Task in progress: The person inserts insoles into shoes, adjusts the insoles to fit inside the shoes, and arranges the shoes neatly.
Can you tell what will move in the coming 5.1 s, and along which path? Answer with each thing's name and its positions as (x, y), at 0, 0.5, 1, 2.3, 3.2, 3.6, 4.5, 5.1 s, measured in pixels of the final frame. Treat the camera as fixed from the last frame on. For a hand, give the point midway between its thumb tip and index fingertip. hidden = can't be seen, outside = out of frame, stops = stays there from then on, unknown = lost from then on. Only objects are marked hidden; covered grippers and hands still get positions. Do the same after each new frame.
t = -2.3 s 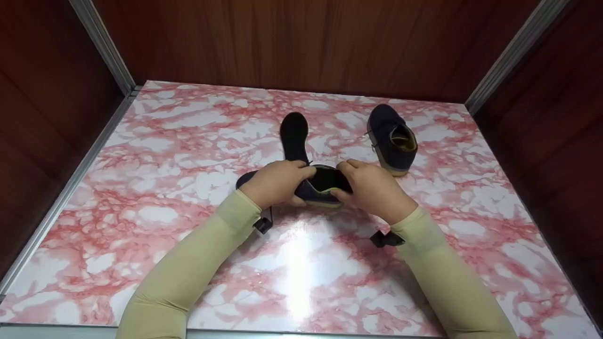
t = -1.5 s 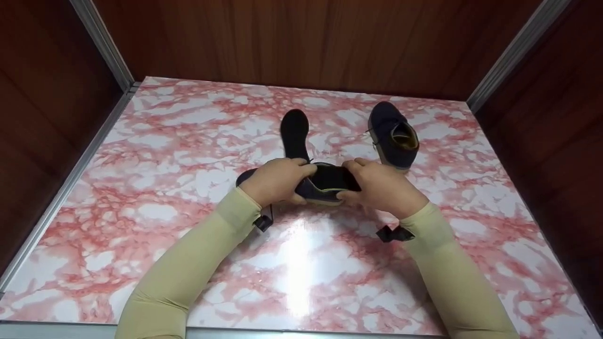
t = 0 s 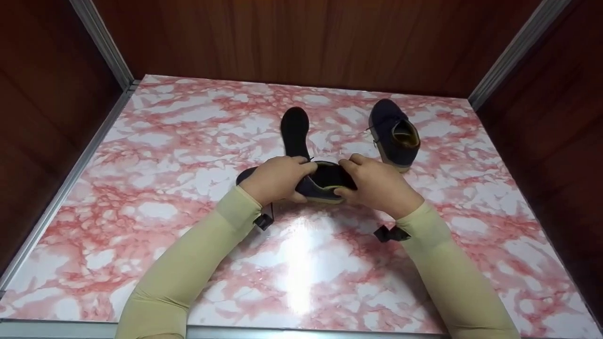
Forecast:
right hand: (342, 175) (350, 174) (346, 172) (356, 177) (355, 173) (350, 174) (344, 176) (352, 174)

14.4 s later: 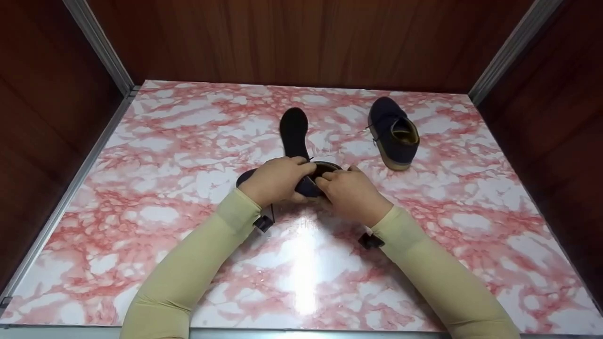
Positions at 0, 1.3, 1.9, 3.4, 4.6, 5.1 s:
left hand: (316, 185) (317, 185) (317, 185) (313, 159) (313, 170) (314, 168)
right hand: (323, 189) (329, 187) (324, 184) (320, 206) (320, 184) (322, 182)

